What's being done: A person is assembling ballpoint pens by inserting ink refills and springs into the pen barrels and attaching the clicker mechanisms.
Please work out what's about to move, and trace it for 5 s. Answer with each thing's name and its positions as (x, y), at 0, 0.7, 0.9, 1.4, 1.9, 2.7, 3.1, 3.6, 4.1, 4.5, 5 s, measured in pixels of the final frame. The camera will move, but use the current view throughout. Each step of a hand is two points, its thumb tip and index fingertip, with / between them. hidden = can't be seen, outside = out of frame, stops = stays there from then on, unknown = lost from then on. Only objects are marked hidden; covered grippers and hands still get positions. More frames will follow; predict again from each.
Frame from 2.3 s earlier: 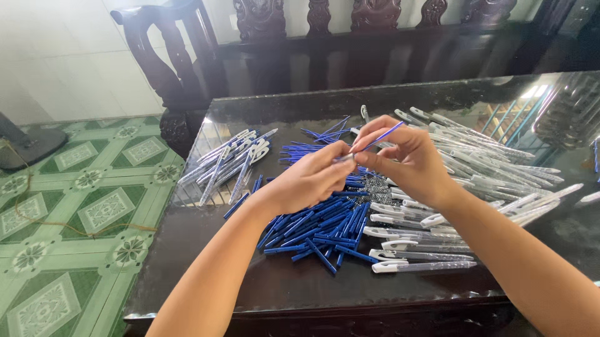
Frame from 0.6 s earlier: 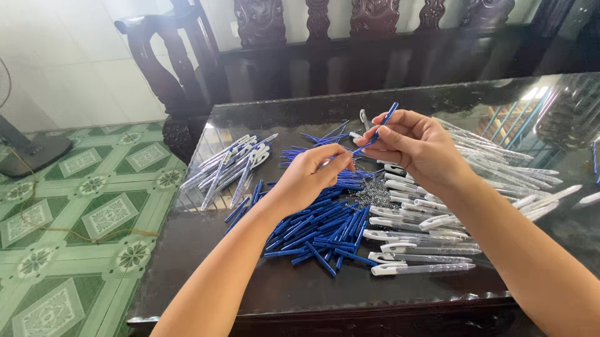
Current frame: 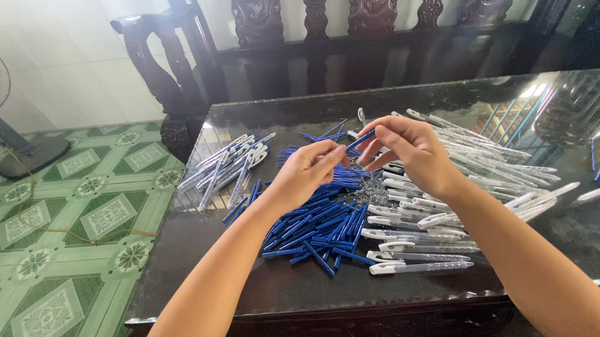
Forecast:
clear pen barrel with white clip: (319, 161) (330, 172) (333, 171) hidden hidden hidden hidden hidden hidden hidden hidden
clear pen barrel with white clip: hidden hidden hidden hidden hidden (359, 167) (312, 164) (320, 168) (334, 161) (346, 166) (347, 164)
left hand: (342, 150)/(347, 167) (324, 148)/(348, 133) (328, 156)/(351, 132) (219, 155)/(232, 152) (260, 146)/(254, 139) (370, 173)/(375, 149) (328, 146)/(335, 156) (334, 158)/(337, 165) (337, 167)/(341, 169) (347, 174)/(356, 170) (350, 172)/(359, 169)
right hand: (376, 127)/(360, 134) (349, 162)/(358, 188) (350, 159)/(364, 191) (401, 187)/(410, 184) (397, 186)/(404, 184) (370, 148)/(365, 127) (367, 176)/(366, 174) (365, 188)/(366, 176) (371, 153)/(371, 155) (370, 136)/(371, 137) (362, 143)/(363, 142)

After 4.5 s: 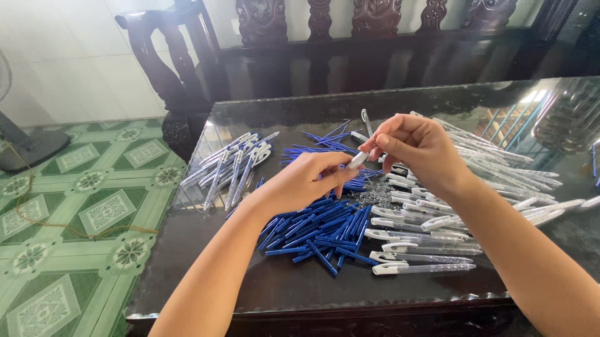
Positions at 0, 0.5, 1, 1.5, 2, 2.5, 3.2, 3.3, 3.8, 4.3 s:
clear pen barrel with white clip: (351, 166) (352, 164) (327, 171) (327, 167) (321, 167) (333, 158) (327, 185) (327, 181) (288, 164) (281, 172)
thin blue ink refill: hidden hidden hidden hidden hidden (419, 103) (389, 135) (387, 134) (319, 99) (302, 105)
left hand: (352, 174)/(361, 170) (355, 172)/(364, 170) (343, 158)/(350, 160) (340, 159)/(351, 123) (329, 146)/(344, 119) (336, 154)/(351, 122) (358, 150)/(368, 169) (358, 147)/(362, 169) (307, 117)/(320, 116) (299, 110)/(304, 132)
right hand: (376, 137)/(376, 138) (367, 144)/(368, 143) (354, 170)/(349, 164) (359, 174)/(362, 173) (376, 151)/(375, 153) (388, 127)/(385, 125) (356, 166)/(346, 161) (353, 164)/(343, 160) (331, 219)/(335, 213) (334, 221)/(337, 216)

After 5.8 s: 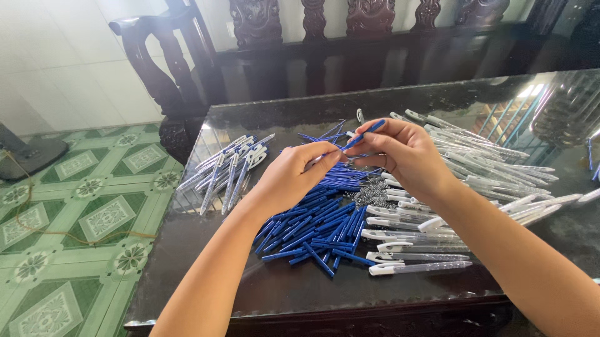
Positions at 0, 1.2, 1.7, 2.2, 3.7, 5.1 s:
clear pen barrel with white clip: (314, 163) (320, 174) (309, 177) (292, 177) hidden hidden
dark blue plastic tube: (365, 134) (344, 164) (340, 169) hidden hidden hidden
left hand: (334, 155)/(342, 161) (332, 177)/(345, 137) (323, 178)/(343, 133) (326, 178)/(356, 149) (259, 150)/(255, 141) (323, 150)/(328, 165)
right hand: (367, 136)/(358, 133) (346, 164)/(335, 156) (348, 169)/(348, 167) (345, 175)/(353, 192) (401, 202)/(398, 191) (374, 185)/(379, 183)

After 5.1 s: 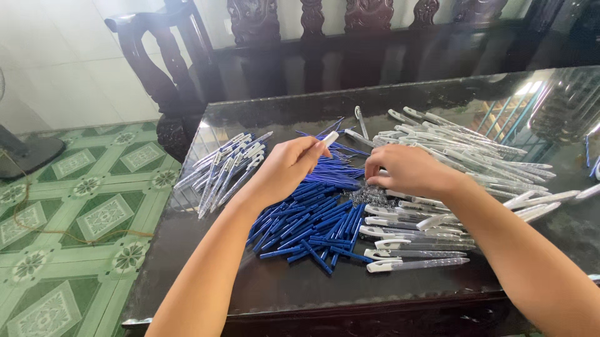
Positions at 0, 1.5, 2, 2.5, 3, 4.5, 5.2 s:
clear pen barrel with white clip: (321, 147) (328, 151) (324, 151) (334, 159) (335, 159) (278, 154) (308, 156)
thin blue ink refill: hidden hidden (359, 115) (381, 115) (380, 124) (314, 108) (347, 143)
left hand: (319, 148)/(325, 162) (330, 156)/(337, 158) (326, 157)/(331, 157) (335, 167)/(341, 165) (336, 166)/(344, 165) (298, 120)/(304, 138) (330, 150)/(339, 153)
right hand: (371, 182)/(375, 180) (343, 182)/(344, 179) (364, 144)/(357, 146) (365, 129)/(362, 134) (360, 149)/(355, 140) (342, 194)/(346, 188) (377, 125)/(369, 123)

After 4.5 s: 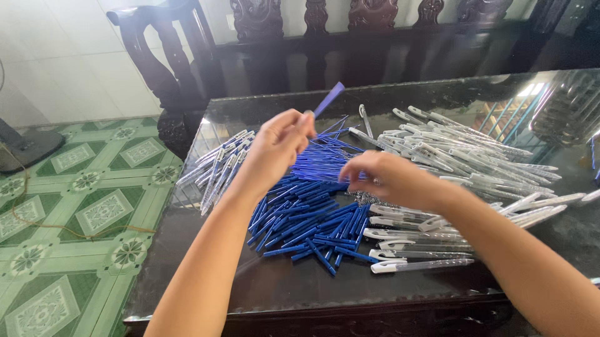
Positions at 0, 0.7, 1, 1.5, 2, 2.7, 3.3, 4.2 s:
clear pen barrel with white clip: (286, 150) (316, 153) (315, 153) (321, 159) (325, 158) (336, 155) (335, 159) (318, 165)
thin blue ink refill: (323, 105) (355, 140) (353, 138) (348, 147) hidden hidden hidden hidden
dark blue plastic tube: hidden (394, 115) (395, 115) (383, 129) (361, 142) (363, 147) hidden hidden
left hand: (308, 116)/(313, 135) (339, 148)/(347, 151) (337, 144)/(345, 149) (344, 153)/(350, 156) (349, 158)/(352, 151) (346, 163)/(362, 126) (343, 165)/(357, 119) (345, 169)/(361, 118)
right hand: (348, 192)/(352, 186) (386, 123)/(378, 120) (387, 124)/(377, 122) (385, 124)/(370, 123) (384, 127)/(364, 134) (367, 143)/(367, 141) (360, 147)/(367, 161) (363, 141)/(379, 180)

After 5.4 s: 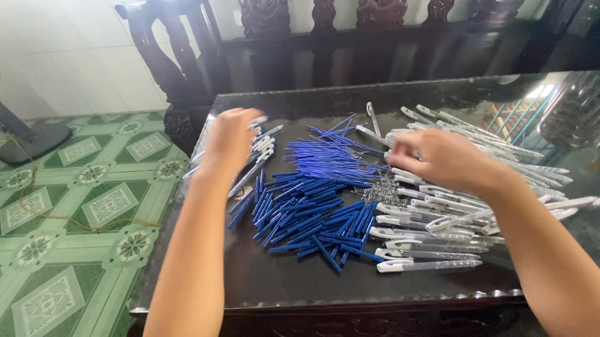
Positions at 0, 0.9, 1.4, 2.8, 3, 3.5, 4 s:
clear pen barrel with white clip: hidden (403, 146) (337, 135) (341, 155) (345, 160) (349, 157) (337, 147)
small metal spring: hidden hidden hidden (378, 159) (375, 146) (365, 144) hidden
left hand: (252, 133)/(259, 113) (274, 129)/(272, 116) (333, 138)/(338, 153) (347, 164)/(347, 165) (346, 170)/(349, 172) (352, 162)/(356, 164) (339, 155)/(339, 165)
right hand: (388, 159)/(395, 165) (410, 158)/(415, 159) (374, 178)/(375, 172) (385, 163)/(374, 150) (379, 150)/(374, 135) (366, 150)/(366, 137) (354, 168)/(356, 159)

